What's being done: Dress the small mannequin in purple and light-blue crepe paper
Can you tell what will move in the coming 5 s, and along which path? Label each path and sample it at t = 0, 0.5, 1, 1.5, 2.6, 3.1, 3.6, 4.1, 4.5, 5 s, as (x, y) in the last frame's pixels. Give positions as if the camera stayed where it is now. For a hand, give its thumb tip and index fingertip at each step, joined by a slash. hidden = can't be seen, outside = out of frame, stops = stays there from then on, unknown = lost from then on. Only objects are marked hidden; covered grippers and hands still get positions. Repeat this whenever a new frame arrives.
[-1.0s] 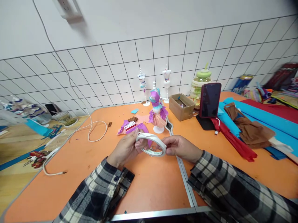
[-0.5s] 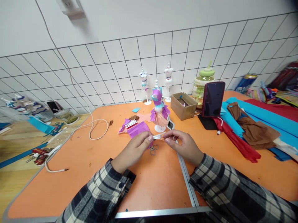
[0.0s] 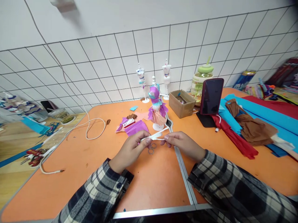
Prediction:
white tape roll: (157, 134) (155, 134) (155, 133) (137, 132) (96, 154) stops
short strip of white tape: (160, 139) (157, 142) (160, 143) hidden (159, 134) (156, 137) (155, 137) stops
left hand: (152, 139)/(152, 143) (158, 144)/(160, 140) (156, 144)/(159, 144) (141, 136)/(143, 139) (159, 133)/(163, 140) (156, 135)/(160, 139) (155, 135)/(160, 137) (154, 137)/(157, 141) (154, 136)/(156, 140) (153, 139)/(154, 146)
right hand: (163, 136)/(162, 146) (163, 142)/(160, 143) (162, 144)/(161, 141) (160, 164)/(155, 170) (168, 137)/(158, 133) (166, 140)/(155, 136) (163, 140)/(154, 134) (160, 144)/(152, 135) (160, 145)/(152, 132) (162, 141)/(154, 132)

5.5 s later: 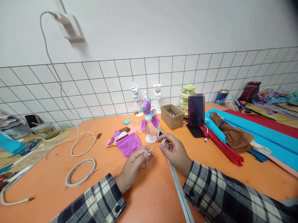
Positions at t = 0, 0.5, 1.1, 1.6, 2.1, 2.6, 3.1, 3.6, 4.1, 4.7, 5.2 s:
short strip of white tape: (150, 151) (153, 156) (152, 156) (154, 156) (156, 156) (159, 156) hidden hidden hidden hidden hidden
left hand: (148, 153)/(147, 163) (150, 157)/(148, 169) (151, 155)/(152, 163) (160, 162)/(164, 166) (164, 165)/(168, 172) (164, 160)/(153, 141) (166, 168)/(156, 142) (162, 168)/(167, 161) (152, 156)/(155, 148) (169, 167)/(166, 162) (171, 168)/(168, 161)
right hand: (160, 147)/(156, 142) (154, 154)/(153, 153) (164, 138)/(156, 137) (164, 140)/(156, 134) (162, 142)/(155, 139) (166, 135)/(157, 134) (166, 130)/(162, 127) (177, 102)/(179, 99) (168, 141)/(167, 141) (168, 145)/(166, 147) (175, 141)/(172, 141)

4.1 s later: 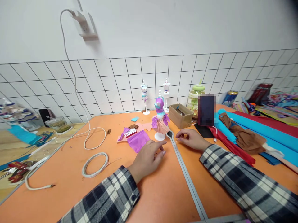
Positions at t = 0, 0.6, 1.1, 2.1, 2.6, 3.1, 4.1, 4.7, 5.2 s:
small metal scissors: (150, 153) (150, 153) (150, 153) (150, 153) (153, 162) (156, 171) hidden (131, 148) (131, 148)
small purple crepe paper piece: (142, 148) (142, 148) (142, 148) (151, 146) (165, 145) (166, 145) (164, 147) (161, 154) (158, 160)
left hand: (164, 152)/(166, 144) (180, 164)/(176, 158) (182, 165)/(178, 158) (149, 153)/(140, 149) (163, 167)/(165, 164) (149, 165)/(156, 164) (139, 148)/(139, 145) (156, 147)/(156, 148) (154, 152)/(152, 148)
right hand: (178, 138)/(177, 139) (177, 143)/(175, 145) (184, 140)/(180, 140) (156, 143)/(156, 145) (164, 145)/(163, 146) (165, 144)/(165, 146) (165, 147)/(165, 148) (159, 153)/(161, 153) (163, 149)/(169, 153)

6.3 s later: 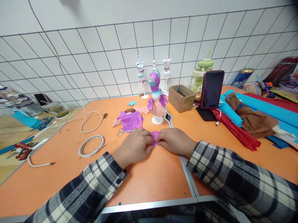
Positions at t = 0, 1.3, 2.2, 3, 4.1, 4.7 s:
right hand: (159, 142)/(158, 143) (160, 141)/(159, 142) (160, 140)/(160, 142) (161, 139)/(158, 136) (162, 139)/(162, 141) (158, 140)/(158, 142)

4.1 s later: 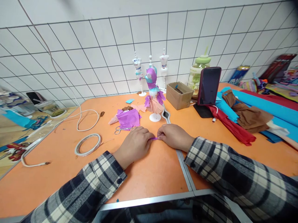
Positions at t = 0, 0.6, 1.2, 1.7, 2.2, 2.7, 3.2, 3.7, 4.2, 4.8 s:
small purple crepe paper piece: (155, 138) (153, 138) (146, 134) (146, 133) (147, 130) (151, 128) (153, 129) (153, 128) (152, 128) (159, 149)
left hand: (152, 140)/(155, 138) (152, 138)/(153, 140) (149, 135)/(150, 136) (148, 133)/(148, 135) (150, 131)/(148, 134) (151, 130)/(152, 133) (153, 130)/(153, 132) (153, 129)/(153, 130) (153, 129)/(153, 130) (152, 146)/(159, 151)
right hand: (159, 137)/(160, 139) (156, 137)/(155, 139) (173, 124)/(170, 124) (171, 123)/(170, 125) (156, 130)/(154, 136) (153, 129)/(152, 134) (153, 128)/(157, 134) (153, 128)/(156, 135) (151, 128)/(154, 133) (158, 148)/(159, 148)

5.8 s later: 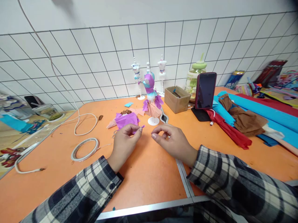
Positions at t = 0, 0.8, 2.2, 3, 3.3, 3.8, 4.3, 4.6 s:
small purple crepe paper piece: (139, 129) (148, 136) (152, 134) (146, 149) (147, 144) (147, 148) (149, 149) (151, 151)
left hand: (142, 129)/(142, 131) (147, 136)/(145, 138) (151, 135)/(149, 138) (149, 147)/(151, 150) (149, 141)/(155, 143) (148, 146)/(151, 138) (150, 144)/(150, 138) (149, 144)/(150, 135)
right hand: (153, 135)/(152, 135) (152, 134)/(149, 139) (150, 136)/(153, 138) (149, 144)/(150, 144) (150, 143)/(152, 143) (150, 144)/(149, 145) (150, 144)/(152, 145) (151, 148)/(154, 147)

